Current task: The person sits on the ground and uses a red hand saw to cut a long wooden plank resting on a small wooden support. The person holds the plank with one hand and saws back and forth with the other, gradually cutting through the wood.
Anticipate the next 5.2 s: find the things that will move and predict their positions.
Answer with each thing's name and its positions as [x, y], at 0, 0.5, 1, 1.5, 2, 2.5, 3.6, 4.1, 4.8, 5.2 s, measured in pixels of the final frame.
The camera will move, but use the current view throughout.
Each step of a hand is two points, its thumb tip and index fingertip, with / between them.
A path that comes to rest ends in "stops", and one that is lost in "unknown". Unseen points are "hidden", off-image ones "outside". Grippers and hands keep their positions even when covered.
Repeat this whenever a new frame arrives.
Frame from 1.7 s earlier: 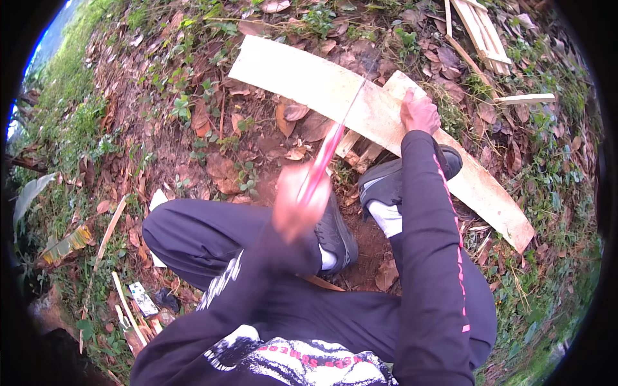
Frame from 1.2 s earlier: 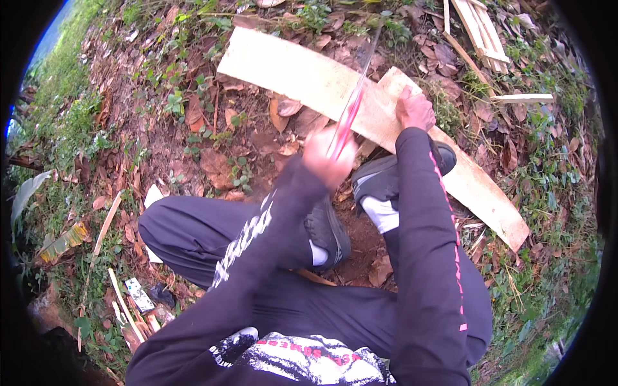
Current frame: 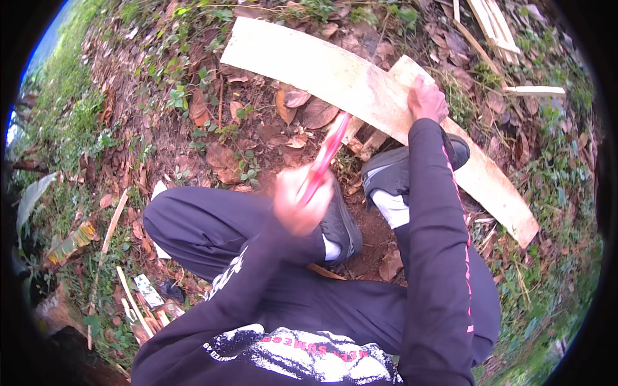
red-handled hand saw: [342, 122] [361, 70] [338, 147] [363, 93] [357, 150] [380, 120] hidden [142, 173] [272, 151] [278, 153]
long pale wooden plank: [391, 106] [388, 105] [389, 107] [392, 111] [417, 120] [413, 111] [433, 146] [413, 132] [384, 116] [386, 116]
left hand: [331, 164]/[339, 162] [346, 155]/[347, 154] [327, 197]/[330, 192] [341, 172]/[340, 171] [350, 186]/[353, 181] [359, 194]/[357, 195] unknown
right hand: [420, 77]/[428, 95] [417, 74]/[425, 94] [417, 77]/[425, 97] [413, 76]/[422, 95] [436, 76]/[437, 94] [430, 72]/[430, 91] [426, 123]/[450, 109] [406, 121]/[430, 104] [387, 114]/[413, 95] [390, 114]/[414, 96]

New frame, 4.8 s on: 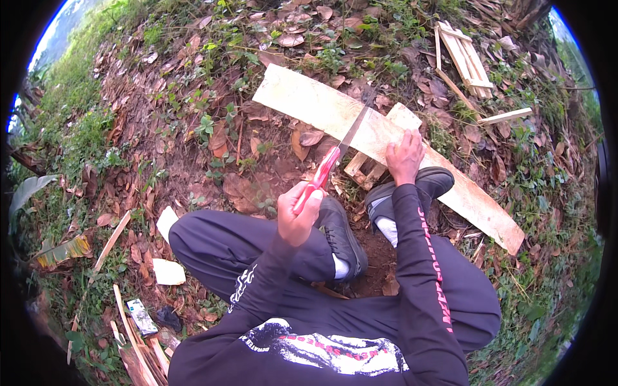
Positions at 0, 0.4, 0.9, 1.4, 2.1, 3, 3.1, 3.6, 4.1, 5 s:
red-handled hand saw: [337, 152] [341, 154] [347, 159] [376, 120] [377, 163] [372, 211] [376, 205] [375, 202] [391, 207] [358, 221]
long pale wooden plank: [391, 145] [392, 145] [392, 144] [393, 143] [408, 144] [411, 161] [412, 159] [407, 156] stops
left hand: [317, 192]/[323, 195] [321, 195]/[326, 197] [337, 201]/[336, 203] [371, 152]/[369, 156] [369, 201]/[368, 200] [353, 267]/[352, 268] [355, 266]/[356, 266] [356, 260]/[359, 260] [354, 266]/[359, 265] [340, 269]/[344, 269]
right hand: [393, 143]/[410, 129] [395, 143]/[411, 130] [409, 129]/[424, 124] [400, 137]/[414, 140] [409, 137]/[427, 140] [413, 162]/[428, 156] [409, 151]/[422, 146] [388, 151]/[399, 140] stops

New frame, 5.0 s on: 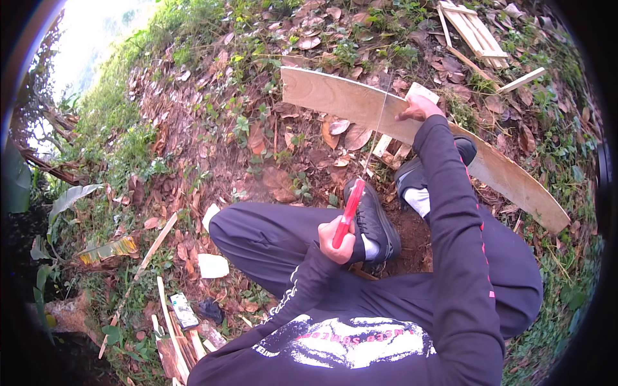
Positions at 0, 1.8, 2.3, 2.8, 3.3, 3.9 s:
red-handled hand saw: [362, 179] [364, 135] [373, 130] [361, 140] [367, 145] [370, 122]
left hand: [347, 227]/[351, 227] [350, 181]/[352, 183] [363, 167]/[365, 168] [352, 183]/[357, 183] [361, 182]/[362, 179] [359, 167]/[362, 168]

